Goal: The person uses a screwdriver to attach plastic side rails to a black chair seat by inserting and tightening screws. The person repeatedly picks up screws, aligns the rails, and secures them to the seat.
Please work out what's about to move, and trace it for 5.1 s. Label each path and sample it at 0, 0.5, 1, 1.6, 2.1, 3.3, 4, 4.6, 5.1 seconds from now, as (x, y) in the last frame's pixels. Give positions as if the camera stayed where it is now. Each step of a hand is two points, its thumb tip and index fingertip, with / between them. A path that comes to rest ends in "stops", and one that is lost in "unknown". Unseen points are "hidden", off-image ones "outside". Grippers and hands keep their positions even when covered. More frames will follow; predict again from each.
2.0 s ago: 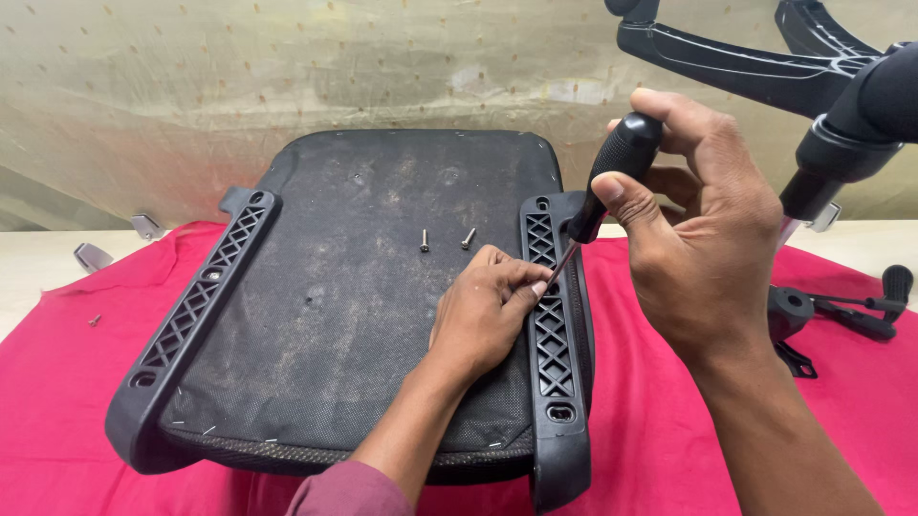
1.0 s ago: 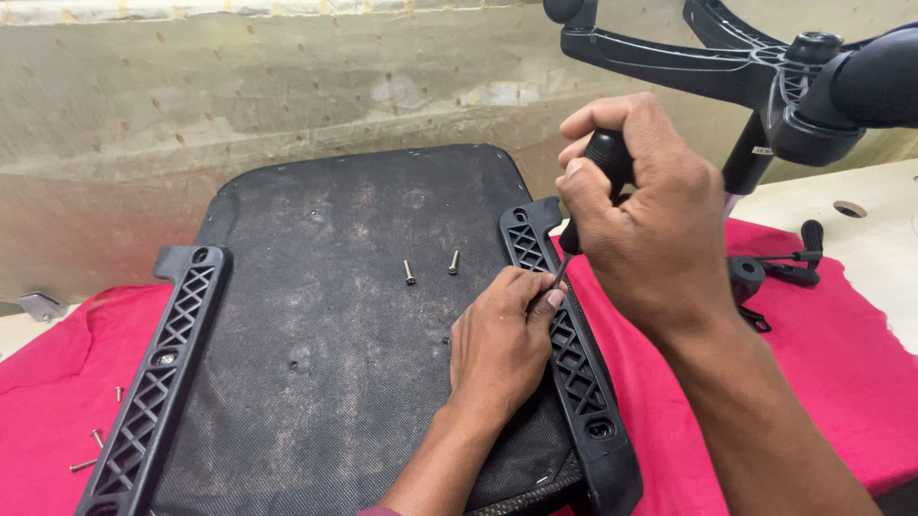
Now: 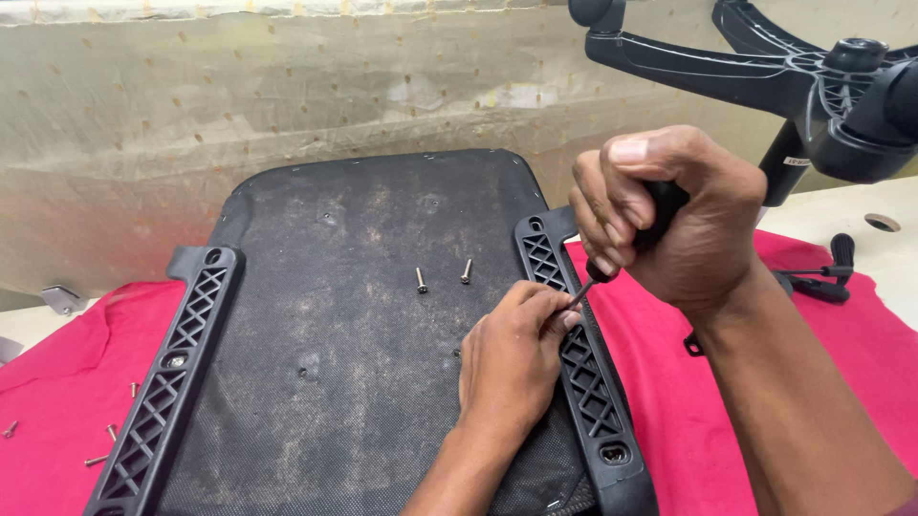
screwdriver with ribbed black handle: (631, 236) (625, 222) (599, 229) (613, 229) (630, 231) (373, 227) (273, 191) (89, 257) (149, 319)
silver screw: (466, 271) (466, 271) (466, 271) (467, 266) (470, 278) hidden hidden (171, 295) (171, 405)
left hand: (576, 312)/(567, 302) (574, 319)/(566, 303) (577, 317)/(569, 307) (485, 274)/(457, 265) (461, 296)/(458, 277) (351, 326)/(350, 314) (325, 317)/(320, 303) (161, 310)/(167, 308) (165, 408)/(160, 412)
right hand: (626, 135)/(654, 211) (683, 82)/(652, 138) (623, 109)/(591, 182) (636, 109)/(604, 182) (647, 109)/(613, 182) (365, 99)/(376, 159) (244, 91)/(272, 140) outside/(39, 201) (117, 351)/(130, 306)

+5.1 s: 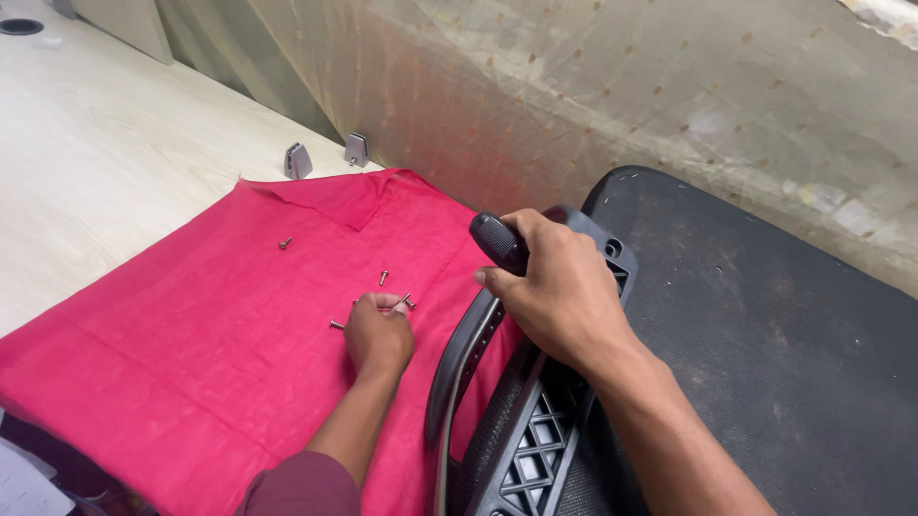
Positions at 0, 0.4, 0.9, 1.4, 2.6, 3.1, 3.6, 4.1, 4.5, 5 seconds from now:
screwdriver with ribbed black handle: (519, 261) (530, 284) (637, 238) outside outside outside outside outside outside outside
left hand: (400, 304)/(392, 303) (400, 314)/(379, 303) (599, 289)/(584, 287) outside outside outside outside outside outside outside
right hand: (480, 276)/(503, 232) (490, 285)/(500, 242) (605, 253)/(633, 209) outside unknown

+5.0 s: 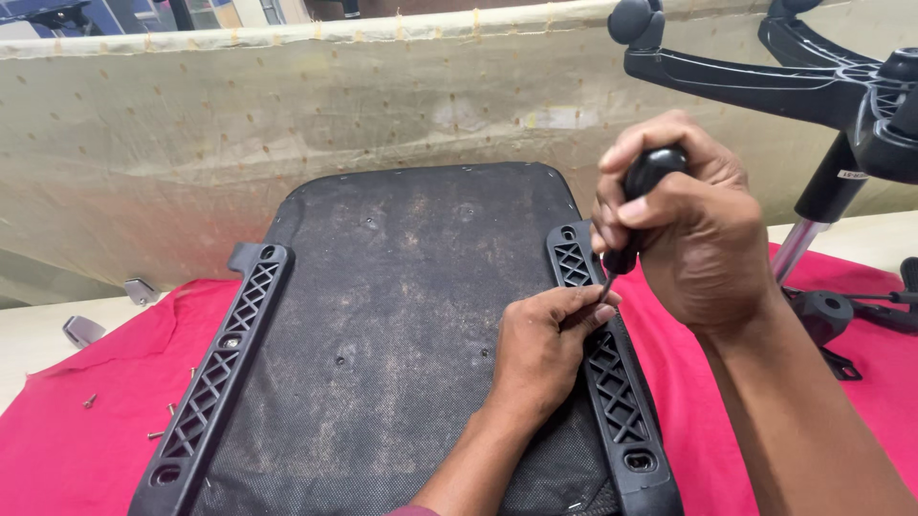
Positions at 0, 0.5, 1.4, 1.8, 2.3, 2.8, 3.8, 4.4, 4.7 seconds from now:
screwdriver with ribbed black handle: (633, 226) (619, 217) (644, 224) (644, 223) (634, 210) (631, 213) (631, 206) stops
black plastic armrest with lattice rail: (608, 376) (608, 376) (608, 376) (602, 373) (604, 366) (605, 362) (599, 356) stops
left hand: (610, 309)/(610, 293) (605, 308)/(608, 291) (583, 321)/(589, 273) (621, 289)/(550, 284) (619, 274)/(568, 270) (623, 268)/(541, 245) (618, 286)/(554, 276) stops
right hand: (626, 200)/(612, 158) (597, 173)/(645, 108) (650, 184)/(663, 107) (637, 177)/(666, 112) (614, 187)/(645, 99) (602, 195)/(630, 118) (623, 178)/(642, 104) (610, 191)/(642, 110) (624, 174)/(632, 94)

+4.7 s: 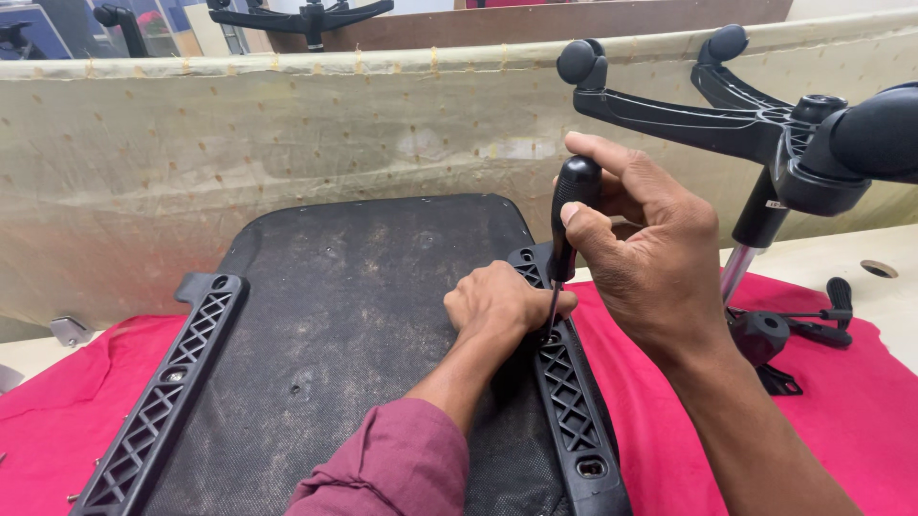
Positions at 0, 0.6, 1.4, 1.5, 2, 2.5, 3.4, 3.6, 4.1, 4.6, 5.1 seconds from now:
screwdriver with ribbed black handle: (567, 232) (569, 236) (581, 231) (585, 231) (579, 236) (551, 233) (571, 231) (616, 241) (606, 385) hidden hidden
right hand: (563, 205)/(566, 138) (541, 203)/(560, 148) (560, 204)/(584, 133) (575, 202)/(591, 135) (580, 208)/(578, 139) (598, 213)/(587, 150) (508, 239)/(535, 196) (545, 220)/(584, 176) (567, 225)/(574, 212) (712, 452)/(745, 441) (714, 471)/(738, 456)

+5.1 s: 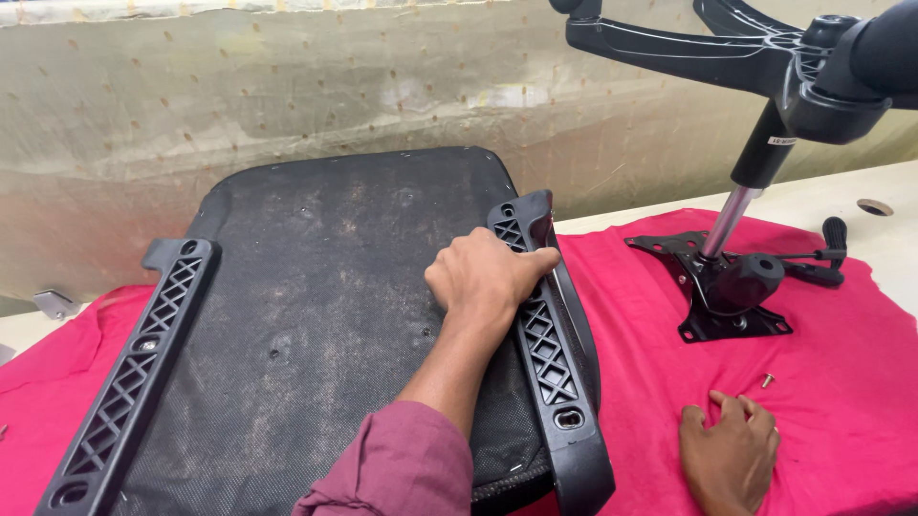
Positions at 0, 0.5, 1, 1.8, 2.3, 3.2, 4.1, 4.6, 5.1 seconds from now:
screwdriver with smooth black handle: hidden hidden hidden hidden hidden (770, 295) (647, 276) (560, 177) (524, 184)
black plastic armrest with lattice rail: (544, 340) (548, 336) (557, 353) (510, 318) stops
left hand: (556, 259)/(495, 264) (548, 255)/(491, 258) (547, 266)/(521, 238) (595, 238)/(579, 226) (702, 305)/(649, 287) (707, 303)/(667, 290) (643, 299)/(670, 223) (553, 223)/(555, 177) (503, 276)/(526, 259)
right hand: (695, 408)/(718, 393) (681, 376)/(701, 364) (683, 358)/(695, 350) (759, 321)/(758, 320) (740, 292)/(761, 270) (776, 306)/(788, 302) (643, 252)/(638, 244) (551, 162)/(573, 143) (501, 164)/(538, 137)

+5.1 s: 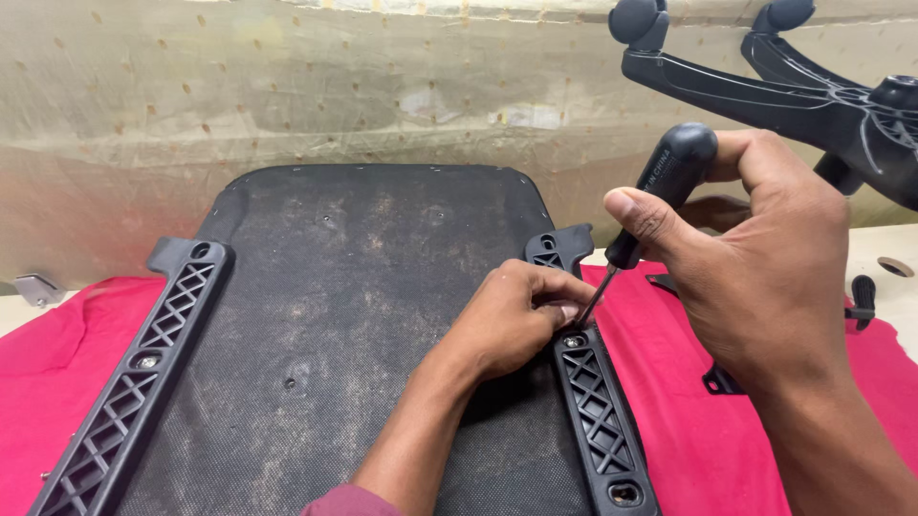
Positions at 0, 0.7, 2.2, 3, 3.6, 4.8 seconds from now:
screwdriver with smooth black handle: (643, 222) (633, 234) (613, 231) (603, 229) (626, 232) (673, 229)
left hand: (571, 314)/(597, 298) (585, 323)/(599, 313) (612, 296)/(520, 261) (606, 293)/(520, 261) (603, 297)/(527, 268) (619, 304)/(539, 268)
right hand: (620, 197)/(666, 171) (601, 204)/(664, 179) (591, 206)/(625, 132) (595, 193)/(607, 127) (619, 200)/(655, 129) (639, 227)/(678, 133)

